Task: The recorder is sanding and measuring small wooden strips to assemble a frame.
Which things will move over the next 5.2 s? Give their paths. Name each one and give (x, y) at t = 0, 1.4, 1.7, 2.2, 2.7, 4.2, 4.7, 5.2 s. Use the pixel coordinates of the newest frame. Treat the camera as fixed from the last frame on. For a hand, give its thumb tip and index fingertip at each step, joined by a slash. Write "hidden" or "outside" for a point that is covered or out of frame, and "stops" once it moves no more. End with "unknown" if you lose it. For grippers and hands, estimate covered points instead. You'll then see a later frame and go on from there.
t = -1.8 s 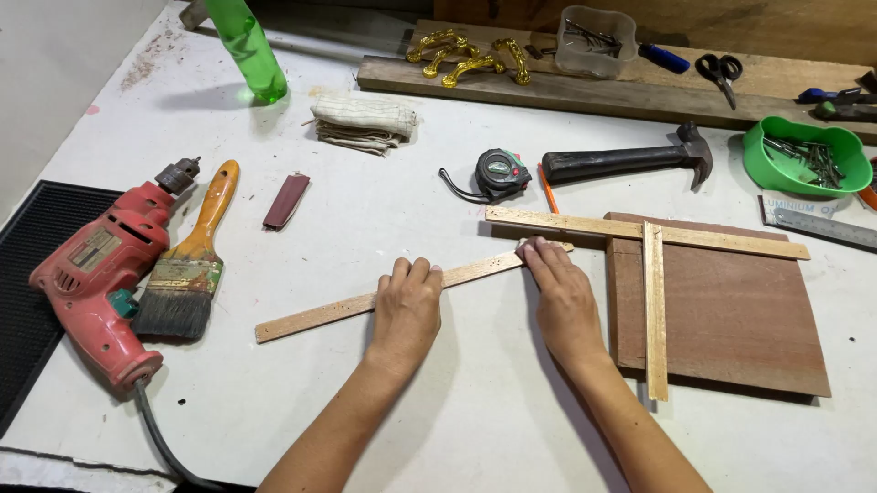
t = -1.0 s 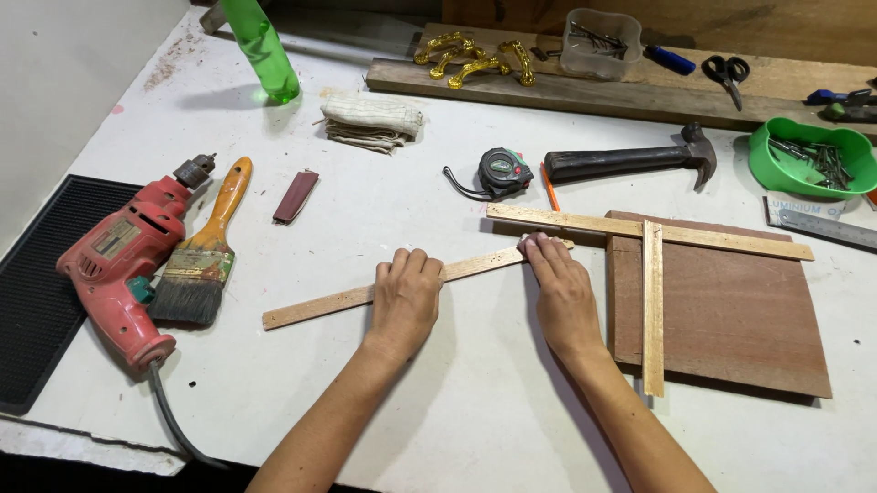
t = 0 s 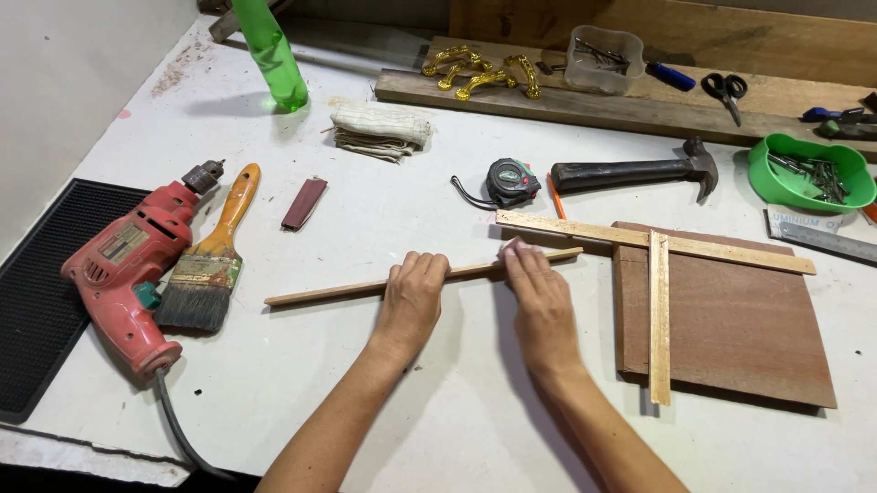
folded maroon sandpaper: (511, 252) (548, 250) (465, 264) (545, 253) (513, 257) (462, 273) (529, 256) (513, 259)
left hand: (434, 269)/(442, 276) (432, 271)/(440, 278) (430, 272)/(437, 280) (425, 276)/(435, 286) (431, 272)/(438, 281) (444, 289)/(443, 281) stops
right hand: (537, 287)/(512, 250) (576, 281)/(549, 246) (489, 302)/(464, 261) (572, 288)/(543, 252) (540, 291)/(511, 255) (487, 311)/(458, 272) (557, 289)/(526, 253) (545, 292)/(509, 257)

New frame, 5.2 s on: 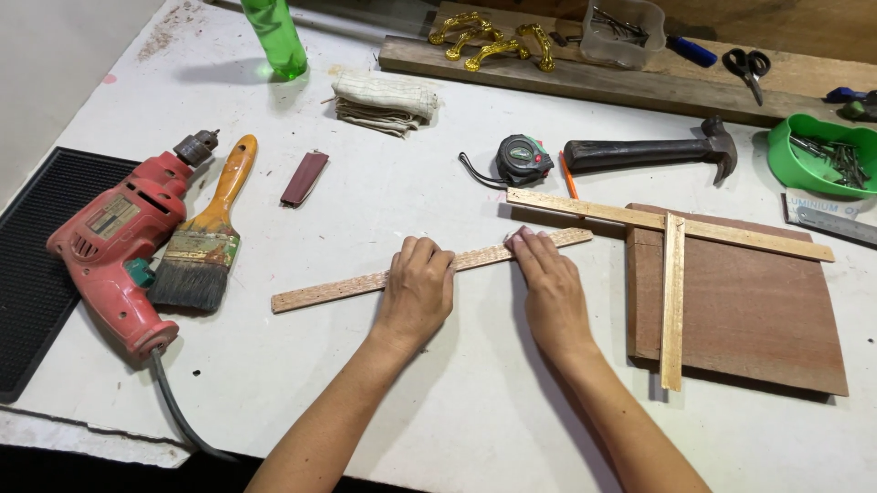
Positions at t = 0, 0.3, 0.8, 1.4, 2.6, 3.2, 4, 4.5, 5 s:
folded maroon sandpaper: (519, 241) (514, 242) (515, 243) (472, 255) (562, 238) (527, 242) (476, 251) (522, 239) (544, 231)
right hand: (551, 275)/(516, 239) (535, 271)/(510, 236) (549, 277)/(512, 242) (502, 289)/(469, 255) (586, 266)/(556, 233) (555, 277)/(521, 240) (503, 288)/(475, 248) (555, 276)/(521, 237) (573, 261)/(541, 228)

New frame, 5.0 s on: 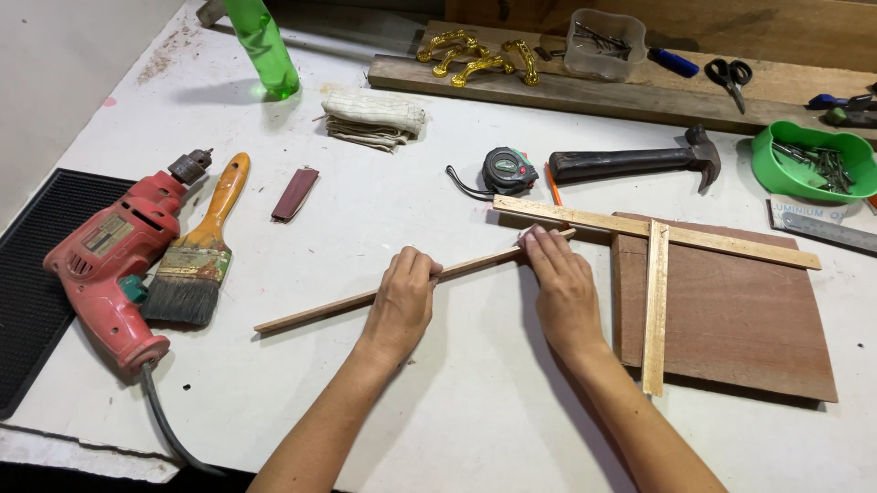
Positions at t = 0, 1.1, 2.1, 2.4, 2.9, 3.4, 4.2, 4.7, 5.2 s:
folded maroon sandpaper: (530, 240) (486, 254) (454, 269) (513, 253) (456, 275) (551, 242) (486, 261) (490, 258) (520, 250)
left hand: (432, 277)/(435, 276) (423, 280)/(428, 288) (433, 286)/(434, 285) (434, 287)/(433, 288) (433, 286)/(433, 286) (432, 287)/(432, 287) (427, 290)/(425, 286) stops
right hand: (560, 268)/(527, 237) (505, 288)/(481, 255) (480, 306)/(448, 269) (538, 285)/(501, 254) (477, 307)/(450, 274) (571, 273)/(541, 243) (502, 290)/(469, 260) (490, 291)/(473, 262) (528, 276)/(502, 256)

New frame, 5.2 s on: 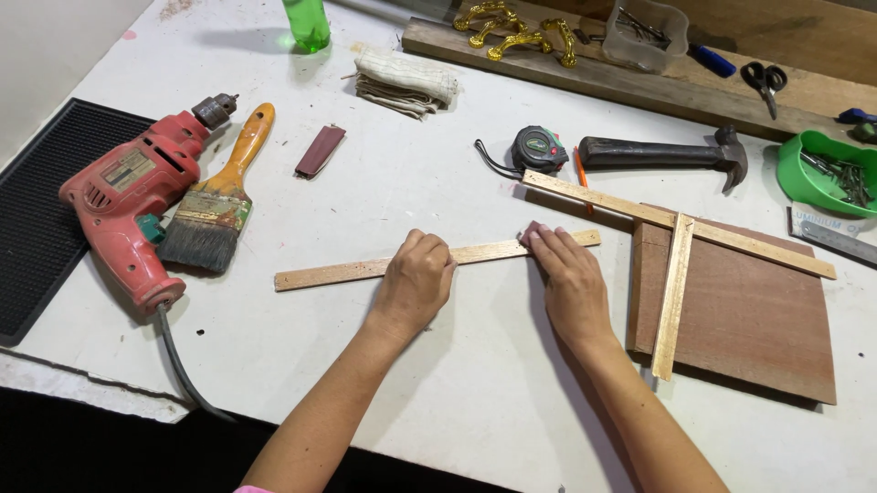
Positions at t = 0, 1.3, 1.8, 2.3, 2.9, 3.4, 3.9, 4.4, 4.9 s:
long pale wooden strip: (438, 260) (437, 261) (439, 262) (420, 257) (290, 238) (244, 224) (244, 229) (261, 219) (261, 219)
folded maroon sandpaper: (533, 236) (552, 235) (498, 277) (516, 277) stops
left hand: (449, 263)/(448, 261) (448, 265)/(447, 268) (445, 270)/(451, 248) (412, 267)/(422, 263) (282, 241)/(280, 227) (232, 219)/(232, 205) (241, 213)/(234, 202) (309, 207)/(297, 185) (483, 230)/(483, 200)
right hand: (553, 259)/(529, 236) (569, 265)/(554, 239) (509, 286)/(501, 261) (460, 254)/(447, 238) (325, 206)/(292, 203) (275, 187)/(240, 181) (264, 197)/(240, 180) (330, 204)/(305, 176) (495, 233)/(494, 194)

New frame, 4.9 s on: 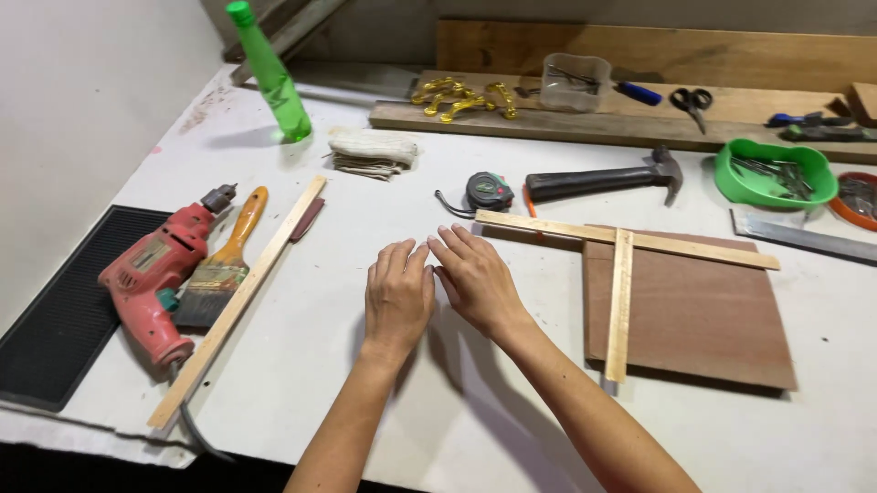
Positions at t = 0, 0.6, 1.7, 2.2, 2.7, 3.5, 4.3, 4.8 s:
left hand: (429, 271)/(424, 245) (621, 300)/(628, 277) outside outside outside outside outside outside
right hand: (440, 272)/(432, 238) (632, 305)/(639, 272) outside outside outside outside outside outside

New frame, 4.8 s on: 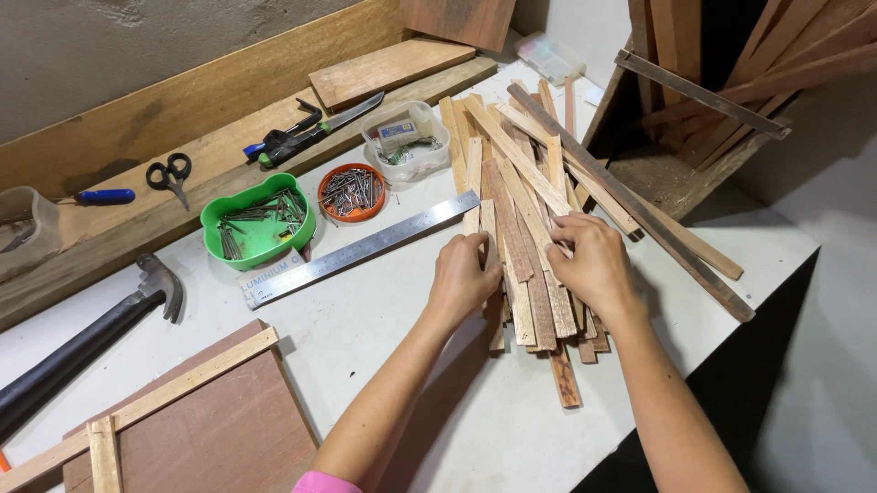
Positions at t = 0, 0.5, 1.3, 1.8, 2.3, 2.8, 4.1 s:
short reddish wooden strip: (508, 222) (489, 217) (522, 240) (429, 332) (402, 370) (406, 367) (368, 405)
wide pale wooden slat: (536, 181) (528, 182) (529, 207) stops
left hand: (493, 265)/(484, 238) (497, 253)/(480, 225) (489, 245)/(502, 219) (406, 336)/(413, 322) (392, 375)/(400, 360) (396, 375)/(402, 359) outside
right hand: (554, 250)/(554, 237) (542, 259)/(551, 238) (559, 243)/(553, 237) (466, 317)/(466, 311) (429, 381)/(426, 355) (431, 380)/(424, 353) outside

